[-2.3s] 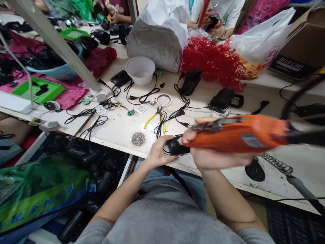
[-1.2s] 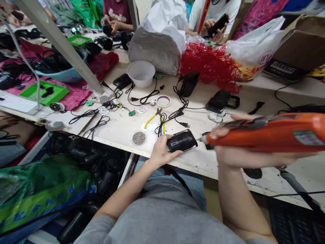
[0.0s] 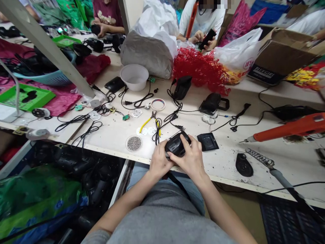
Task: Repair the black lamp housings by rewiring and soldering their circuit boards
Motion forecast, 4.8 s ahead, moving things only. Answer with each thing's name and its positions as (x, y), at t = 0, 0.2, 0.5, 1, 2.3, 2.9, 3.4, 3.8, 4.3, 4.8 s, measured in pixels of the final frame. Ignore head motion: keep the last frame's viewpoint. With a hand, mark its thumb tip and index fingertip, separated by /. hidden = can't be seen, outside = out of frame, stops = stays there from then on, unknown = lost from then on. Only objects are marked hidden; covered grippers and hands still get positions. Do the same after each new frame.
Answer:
glossy black housing cover: (177, 143) (177, 142) (177, 143) (177, 143) (190, 120) stops
left hand: (170, 156)/(167, 140) (169, 155)/(166, 139) (169, 154)/(165, 138) (168, 155)/(165, 138) (175, 153)/(166, 138) (181, 154)/(168, 136) (185, 154)/(170, 132) (188, 153)/(171, 131) (183, 155)/(172, 137) (182, 155)/(170, 137)
right hand: (170, 150)/(179, 135) (170, 150)/(180, 135) (170, 149)/(180, 135) (170, 149)/(179, 135) (196, 128)/(196, 127) (189, 149)/(184, 147) (189, 147)/(184, 146) (187, 144)/(186, 147) (183, 146)/(183, 148) (182, 145)/(182, 145)

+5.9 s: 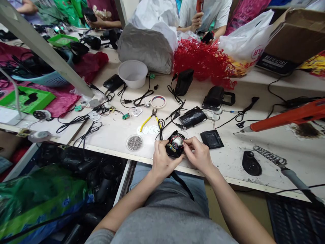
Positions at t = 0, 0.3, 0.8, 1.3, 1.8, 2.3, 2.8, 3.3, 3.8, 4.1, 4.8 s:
left hand: (182, 152)/(170, 140) (182, 152)/(170, 140) (181, 152)/(170, 140) (181, 152)/(171, 140) (182, 152)/(171, 140) (183, 153)/(171, 142) (184, 153)/(172, 140) (183, 155)/(171, 137) (180, 156)/(176, 138) (180, 154)/(176, 139) (178, 153)/(180, 143)
right hand: (184, 143)/(184, 145) (185, 143)/(182, 143) (185, 144)/(182, 143) (185, 144)/(182, 144) (185, 144)/(182, 144) (185, 145)/(182, 144) (189, 143)/(183, 143) (187, 144)/(181, 143) (184, 145)/(183, 147) (184, 144)/(183, 148) (184, 142)/(176, 140)

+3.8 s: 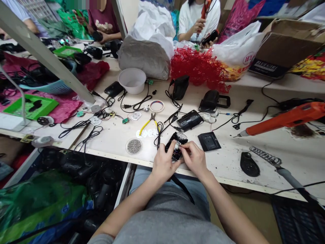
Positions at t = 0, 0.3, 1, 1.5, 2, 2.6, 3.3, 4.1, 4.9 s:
left hand: (179, 158)/(174, 140) (178, 157)/(175, 141) (176, 155)/(178, 145) (178, 158)/(177, 152) (163, 147)/(172, 142) (166, 149)/(174, 139) (170, 151)/(175, 140) (172, 154)/(176, 141) (173, 160)/(169, 141)
right hand: (182, 147)/(181, 149) (182, 146)/(181, 150) (181, 144)/(174, 143) (181, 144)/(178, 143) (180, 145)/(175, 144) (179, 147)/(176, 144) (176, 149)/(174, 144) (179, 151)/(174, 150) (177, 123)/(189, 116)

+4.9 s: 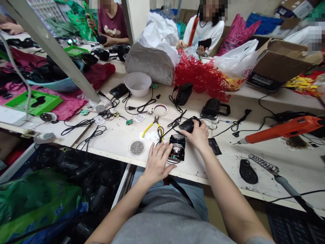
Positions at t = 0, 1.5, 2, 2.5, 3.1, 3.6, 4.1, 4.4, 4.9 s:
black lamp housing with power cord: (177, 148) (176, 148) (176, 151) (175, 151) (174, 151) (176, 149) (182, 149) (182, 147) (178, 135)
glossy black housing cover: (189, 125) (192, 133) (178, 145) (178, 146) (177, 146) (178, 146) (182, 145) (182, 144) (178, 131)
left hand: (176, 163)/(173, 144) (165, 156)/(165, 155) (169, 160)/(166, 149) (172, 161)/(167, 145) (175, 162)/(168, 143) (171, 157)/(166, 139) (185, 153)/(177, 131) (187, 152)/(176, 128) (183, 135)/(167, 118)
right hand: (180, 127)/(192, 121) (184, 145)/(191, 128) (173, 158)/(174, 141) (174, 159)/(174, 142) (175, 158)/(174, 141) (174, 160)/(171, 143) (177, 164)/(176, 145) (175, 163)/(175, 144) (178, 144)/(179, 135)

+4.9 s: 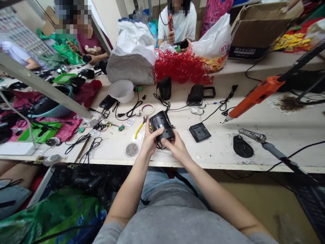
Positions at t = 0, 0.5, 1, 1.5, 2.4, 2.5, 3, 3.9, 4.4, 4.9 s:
black lamp housing with power cord: (162, 129) (157, 128) (166, 140) (167, 144) (166, 140) (164, 141) (157, 140) (139, 127) (97, 94) (95, 105)
glossy black housing cover: (161, 125) (156, 125) (166, 136) (167, 141) (167, 134) (164, 135) (157, 136) (137, 124) (95, 92) (94, 103)
left hand: (163, 128)/(151, 116) (159, 126)/(156, 123) (172, 134)/(166, 130) (172, 152)/(164, 130) (169, 147)/(157, 125) (168, 148)/(161, 129) (160, 148)/(154, 132) (131, 121)/(138, 120) (99, 88)/(94, 87) (96, 104)/(95, 97)
right hand: (161, 137)/(166, 129) (155, 136)/(160, 129) (169, 147)/(171, 126) (167, 159)/(161, 134) (164, 137)/(167, 128) (160, 138)/(165, 131) (155, 141)/(159, 126) (142, 139)/(147, 125) (145, 112)/(146, 112) (127, 161)/(126, 161)

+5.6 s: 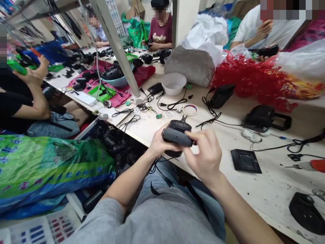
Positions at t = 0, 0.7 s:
glossy black housing cover: (177, 137) (157, 140)
right hand: (181, 140)/(183, 131) (152, 151)/(146, 139)

